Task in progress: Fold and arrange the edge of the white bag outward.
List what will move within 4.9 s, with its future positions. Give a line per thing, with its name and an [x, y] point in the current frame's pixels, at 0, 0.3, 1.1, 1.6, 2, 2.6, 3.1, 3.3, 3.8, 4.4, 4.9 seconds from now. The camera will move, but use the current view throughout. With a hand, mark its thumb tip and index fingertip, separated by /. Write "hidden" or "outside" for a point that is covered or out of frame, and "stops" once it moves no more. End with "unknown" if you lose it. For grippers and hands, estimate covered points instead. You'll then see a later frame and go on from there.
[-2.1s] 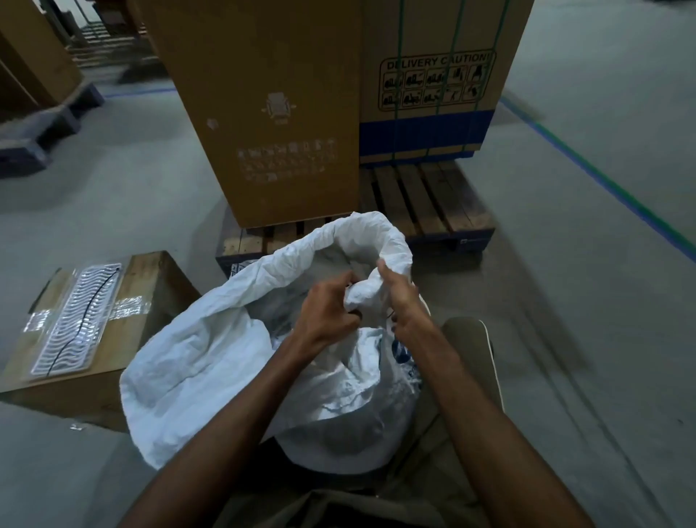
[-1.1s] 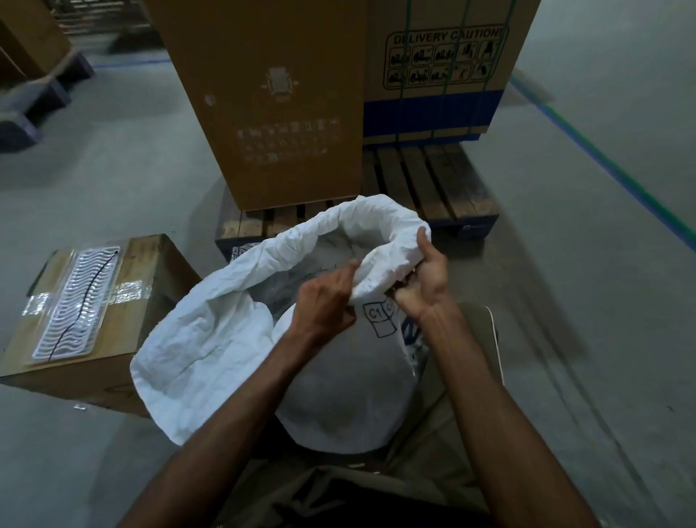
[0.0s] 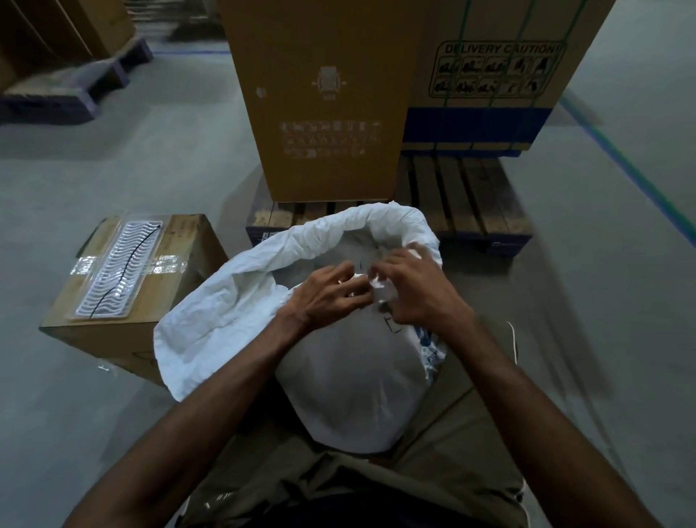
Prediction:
left hand: [363, 284]/[370, 289] [348, 326]/[356, 280] [347, 342]/[328, 314] [294, 320]/[300, 311] [281, 310]/[291, 313] [244, 317]/[258, 314] [269, 319]/[249, 324] [252, 300]/[249, 310] [230, 300]/[251, 295] [232, 307]/[248, 305] [265, 292]/[220, 279]
right hand: [382, 307]/[373, 280] [385, 290]/[384, 289] [359, 322]/[364, 310] [330, 359]/[341, 334] [310, 348]/[320, 339] [275, 364]/[289, 343] [281, 367]/[290, 361] [289, 371]/[283, 369] [249, 365]/[267, 342] [243, 365]/[269, 334] [250, 345]/[269, 338]

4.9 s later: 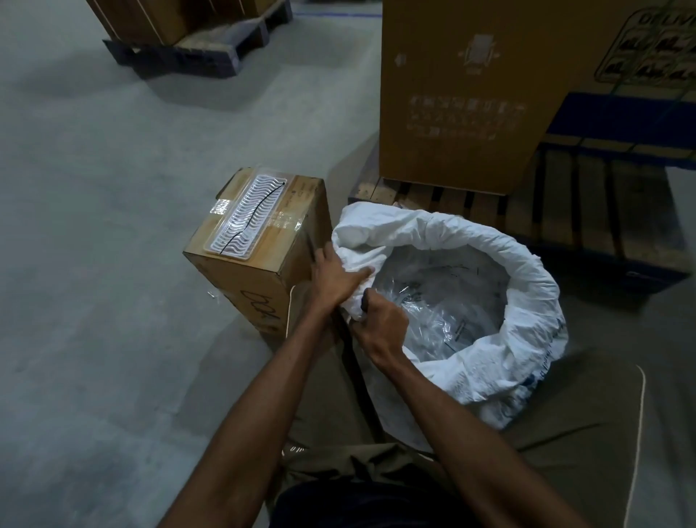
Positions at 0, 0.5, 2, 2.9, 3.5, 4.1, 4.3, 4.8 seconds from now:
white woven sack: [446, 316] [443, 319] [448, 358] [454, 370] [453, 369] [451, 367] [448, 367] [444, 368]
left hand: [370, 268]/[330, 245] [363, 250]/[355, 258] [385, 290]/[376, 246] [412, 300]/[409, 275] [427, 295]/[427, 281] [450, 297]/[444, 278] [452, 306]/[439, 286] [458, 302]/[458, 286]
right hand: [346, 315]/[366, 314] [353, 324]/[368, 307] [410, 283]/[410, 253] [447, 304]/[446, 265] [458, 312]/[467, 278] [467, 313]/[476, 289] [474, 318]/[493, 294] [482, 327]/[501, 290]

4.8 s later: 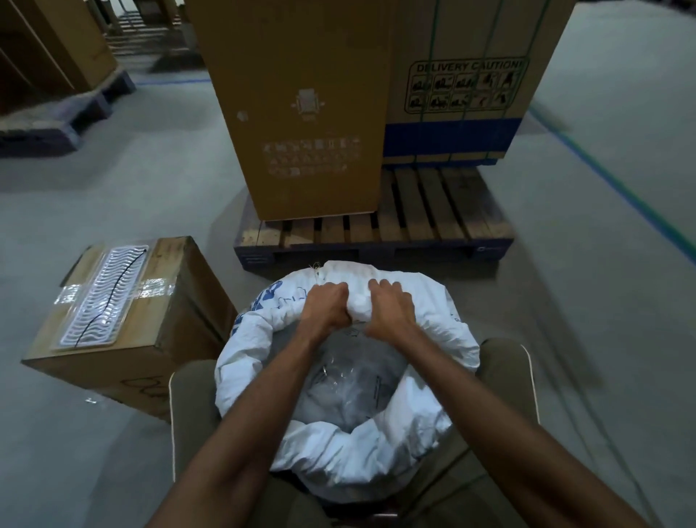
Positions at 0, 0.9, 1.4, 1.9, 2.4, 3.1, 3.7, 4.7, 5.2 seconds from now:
white woven sack: [348, 379] [342, 375] [341, 375] [339, 372] [332, 367] [333, 353] [335, 340] [331, 355] [335, 383]
left hand: [343, 314]/[339, 300] [362, 315]/[372, 284] [372, 325]/[371, 307] [378, 300]/[372, 306] [416, 307]/[413, 297] [425, 309]/[411, 286] [402, 357]/[393, 353] [379, 409]/[376, 394] [365, 435]/[359, 381]
right hand: [368, 329]/[374, 292] [388, 325]/[397, 306] [403, 339]/[411, 319] [384, 322]/[404, 302] [418, 292]/[409, 314] [436, 310]/[421, 314] [425, 318]/[413, 348] [405, 357]/[400, 371] [418, 386]/[394, 381]

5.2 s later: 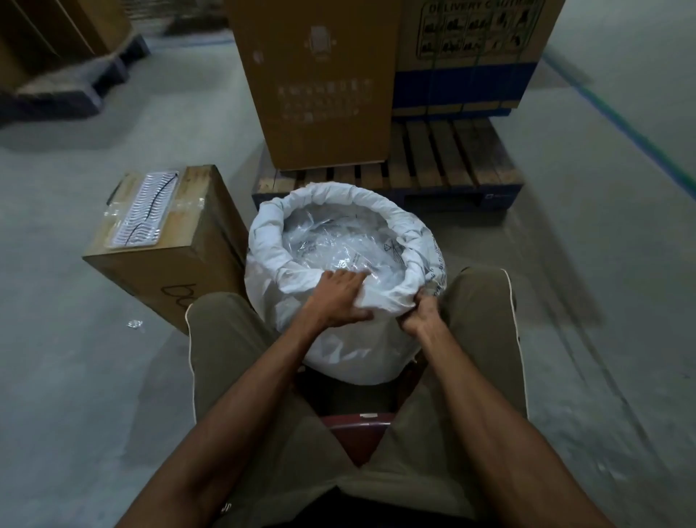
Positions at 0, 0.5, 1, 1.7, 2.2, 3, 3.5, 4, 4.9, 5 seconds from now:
white woven sack: [346, 278] [346, 270] [341, 266] [340, 263] [340, 264] [338, 263] [336, 259] stops
left hand: [371, 313]/[367, 274] [352, 310]/[359, 297] [299, 278]/[306, 286] [280, 286]/[268, 294] [248, 299]/[266, 297] [265, 258]/[268, 270] [273, 248]/[271, 265] [253, 252]/[262, 247] [248, 228]/[265, 230] unknown
right hand: [419, 281]/[398, 281] [373, 317]/[366, 292] [376, 313]/[369, 303] [342, 325]/[339, 309] [311, 319]/[324, 294] [317, 323]/[317, 314] [289, 304]/[300, 297] [261, 297]/[281, 279] [271, 224]/[266, 211] [266, 218]/[259, 208]

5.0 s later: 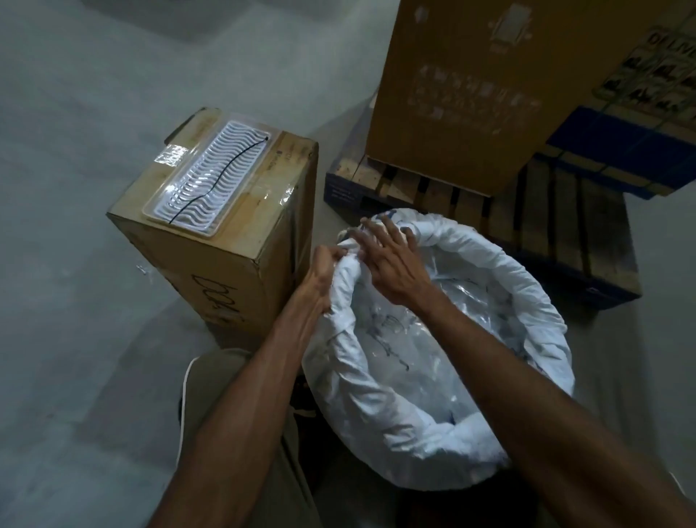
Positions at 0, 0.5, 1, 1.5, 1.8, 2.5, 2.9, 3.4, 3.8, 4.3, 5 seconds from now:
white woven sack: [437, 346] [436, 338] [436, 335] [428, 334] [436, 332] [429, 325] [425, 333] [433, 339] [435, 348] [431, 348] [436, 331]
right hand: [363, 254]/[356, 230] [350, 234]/[355, 239] [386, 219]/[395, 236] [378, 221]/[377, 226] [409, 213]/[421, 231] [422, 210]/[435, 220] [429, 225]/[428, 226] [465, 225]/[470, 257] [459, 231]/[458, 253] [487, 243]/[484, 266] [515, 280]/[514, 295]

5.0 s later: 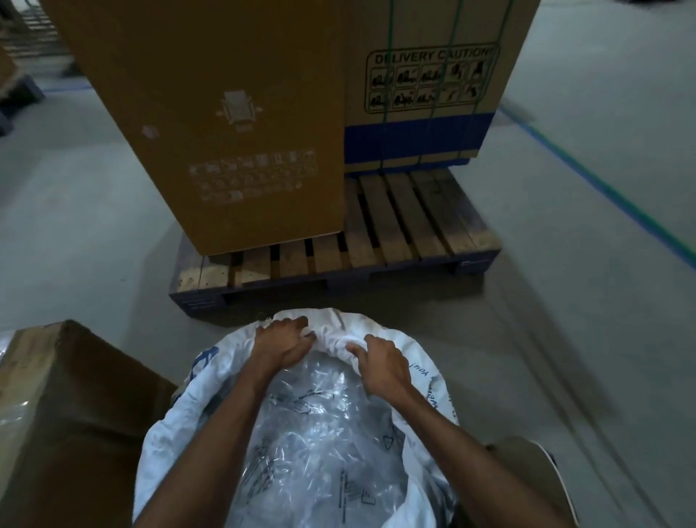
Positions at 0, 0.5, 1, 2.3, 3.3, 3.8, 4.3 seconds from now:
white woven sack: [304, 441] [300, 466] [302, 476] [306, 476] outside outside outside
left hand: [311, 333]/[304, 324] [328, 348]/[327, 353] [364, 359]/[361, 345] [388, 381]/[386, 355] outside outside outside
right hand: [352, 341]/[365, 351] [357, 338]/[361, 359] [371, 356]/[369, 367] [422, 391]/[415, 406] outside/[410, 523] outside outside/[350, 492]

